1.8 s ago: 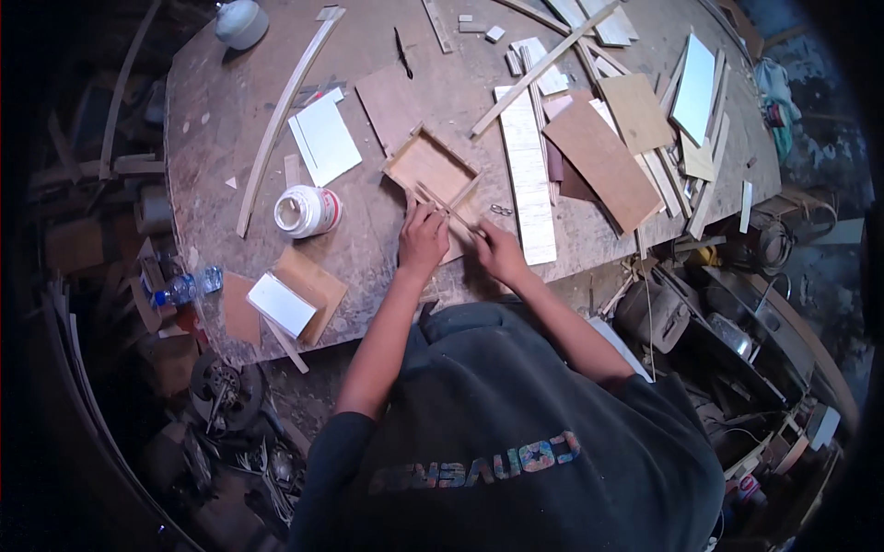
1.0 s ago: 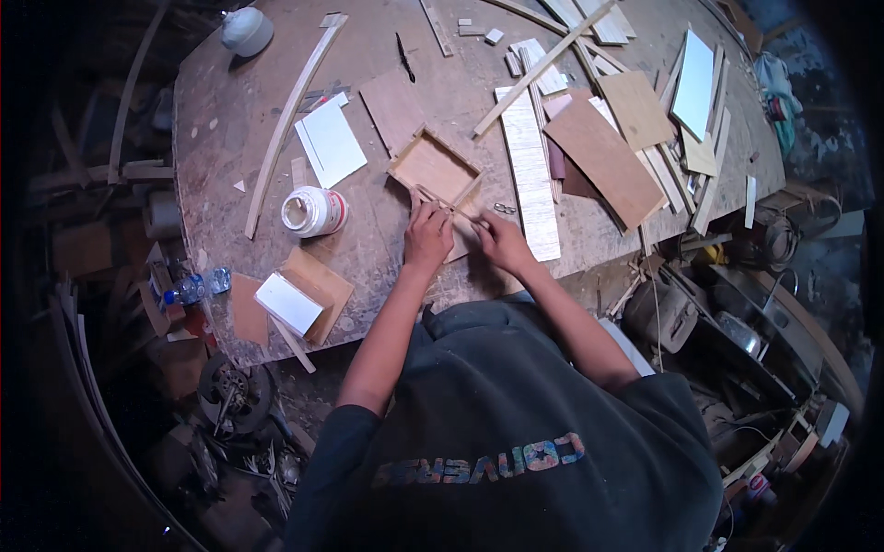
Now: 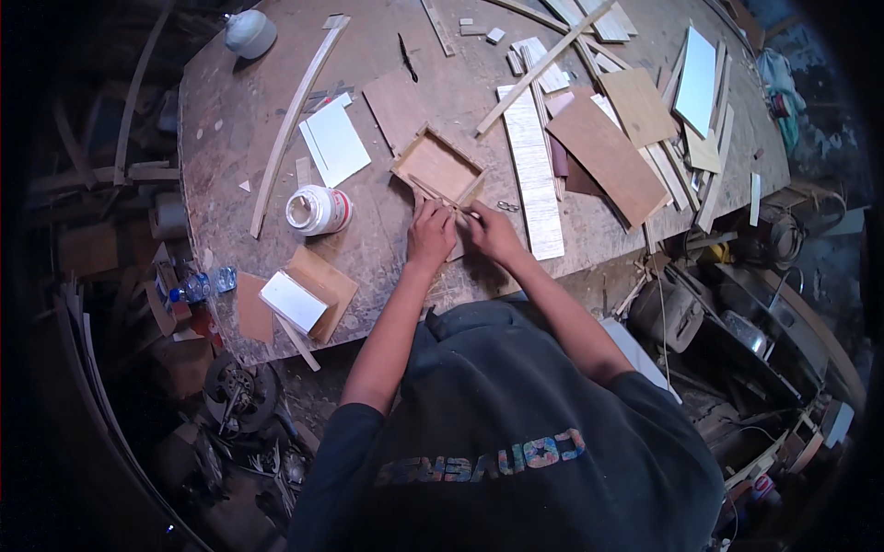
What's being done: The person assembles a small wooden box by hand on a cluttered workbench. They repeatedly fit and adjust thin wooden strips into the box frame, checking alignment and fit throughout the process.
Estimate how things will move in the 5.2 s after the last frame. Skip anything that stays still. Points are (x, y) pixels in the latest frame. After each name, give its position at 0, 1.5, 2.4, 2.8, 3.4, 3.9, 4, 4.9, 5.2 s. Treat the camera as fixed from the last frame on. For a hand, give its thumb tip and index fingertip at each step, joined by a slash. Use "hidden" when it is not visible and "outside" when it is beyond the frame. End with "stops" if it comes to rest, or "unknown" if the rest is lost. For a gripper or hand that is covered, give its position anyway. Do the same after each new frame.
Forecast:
thin metal file with black handle: (445, 200) (469, 217) (472, 212) (467, 208) (469, 210) (452, 203) (472, 214) stops
right hand: (472, 218)/(468, 211) (489, 234)/(485, 229) (492, 233)/(491, 227) (484, 224)/(485, 219) (486, 228)/(485, 222) (475, 218)/(474, 213) (492, 236)/(492, 230) stops

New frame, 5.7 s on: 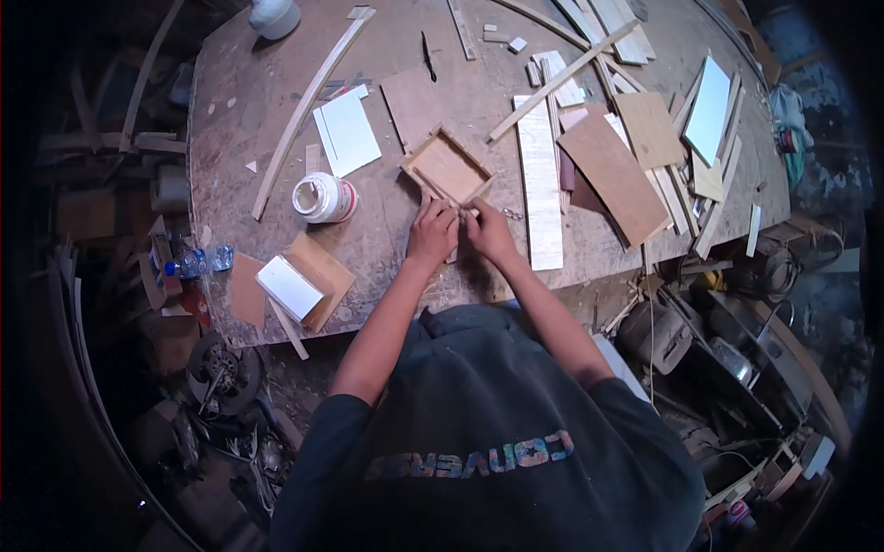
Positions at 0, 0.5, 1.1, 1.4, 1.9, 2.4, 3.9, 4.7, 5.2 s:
thin metal file with black handle: (445, 196) (473, 221) (474, 222) (473, 221) (457, 200) (481, 229) (461, 206) (480, 225) (465, 208)
right hand: (470, 214)/(469, 207) (492, 245)/(491, 240) (492, 240)/(491, 234) (493, 246)/(492, 240) (477, 221)/(475, 216) (500, 248)/(499, 242) (482, 227)/(484, 221) (496, 247)/(498, 244) (486, 226)/(488, 221)

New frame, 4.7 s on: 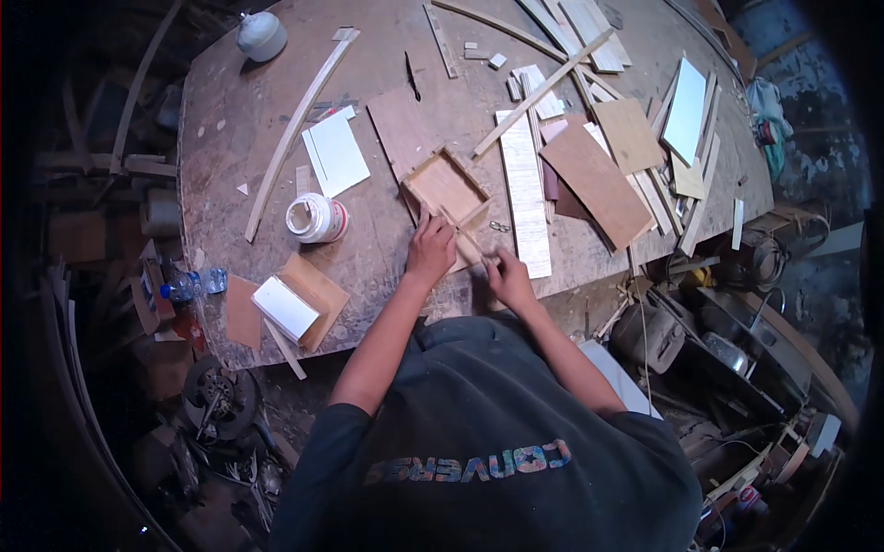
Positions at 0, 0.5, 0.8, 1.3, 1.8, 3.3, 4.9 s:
small open wooden box: (446, 190) (445, 188) (444, 186) (444, 189) (444, 187) (437, 178) (431, 173)
thin metal file with black handle: (468, 239) (453, 223) (450, 218) (468, 237) (453, 222) (451, 218) (462, 227)
left hand: (454, 237)/(452, 231) (453, 234)/(449, 230) (453, 234)/(450, 229) (455, 235)/(451, 230) (453, 235)/(451, 229) (447, 226)/(443, 221) (443, 220)/(439, 217)
right hand: (485, 259)/(487, 256) (474, 240)/(476, 235) (472, 239)/(472, 234) (486, 257)/(487, 252) (473, 239)/(475, 234) (472, 232)/(471, 228) (482, 253)/(482, 248)

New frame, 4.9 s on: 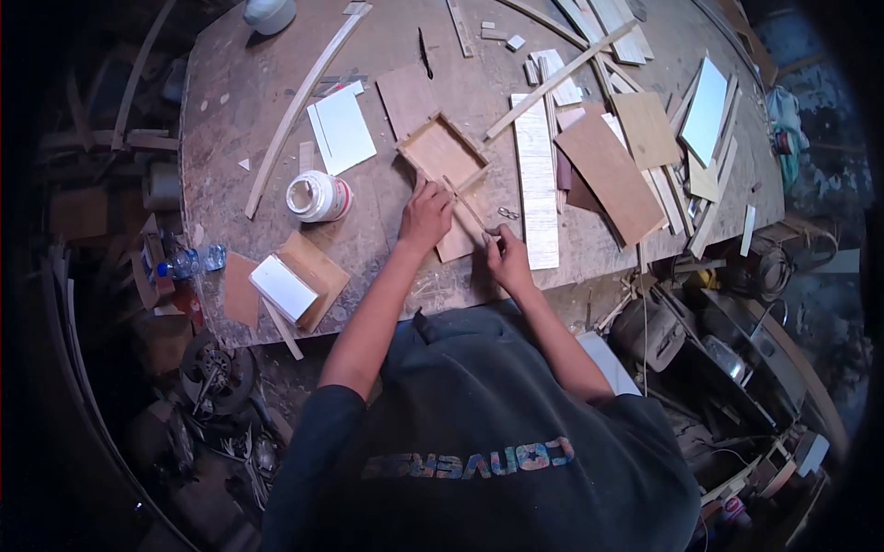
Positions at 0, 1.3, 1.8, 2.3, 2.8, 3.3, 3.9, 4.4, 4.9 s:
small open wooden box: (442, 153) (444, 173) (467, 207) (471, 215) (468, 212) (462, 218) (474, 213) (474, 216) (458, 227)
thin metal file with black handle: (471, 211) (529, 201) (516, 216) (511, 212) (513, 210) (515, 212) (531, 206) (535, 206) (517, 206)
left hand: (452, 203)/(448, 200) (429, 200)/(425, 192) (440, 232)/(433, 216) (445, 187)/(429, 174) (435, 178)/(424, 165) (435, 187)/(423, 170) (449, 199)/(434, 180) (445, 197)/(434, 180) (419, 193)/(419, 187)
right hand: (489, 239)/(490, 234) (528, 235)/(533, 228) (480, 215)/(486, 203) (475, 238)/(483, 230) (468, 238)/(487, 227) (468, 242)/(494, 236) (519, 206)/(511, 223) (515, 209)/(516, 222) (498, 200)/(502, 224)

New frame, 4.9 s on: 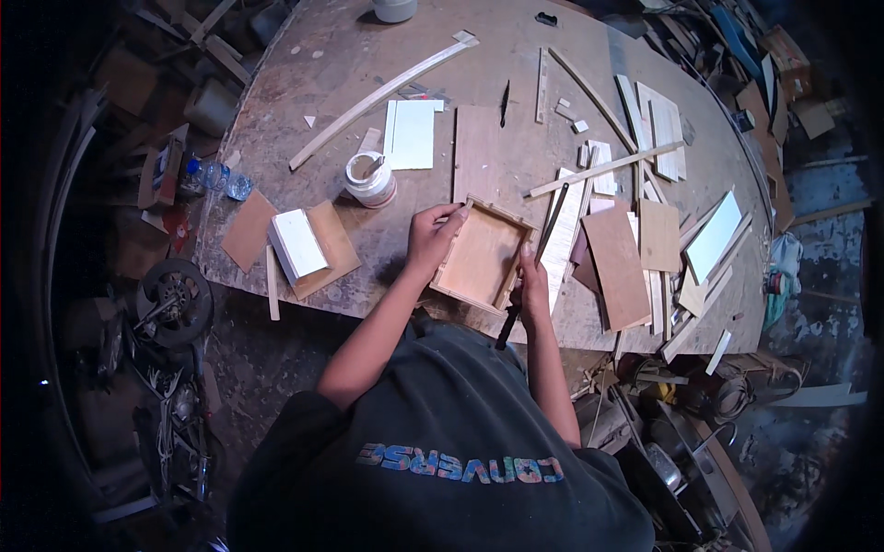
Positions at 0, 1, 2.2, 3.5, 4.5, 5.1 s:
thin metal file with black handle: (539, 257) (531, 230) (536, 249) (553, 247) (547, 253) (543, 244)
left hand: (464, 213)/(464, 210) (431, 207)/(443, 204) (432, 215)/(438, 197) (430, 210)/(440, 193) (463, 248)/(462, 238) (466, 238)/(448, 219)
right hand: (526, 246)/(520, 268) (498, 256)/(519, 224) (510, 267)/(530, 233) (523, 257)/(541, 230) (534, 240)/(533, 239) (529, 236)/(523, 236)

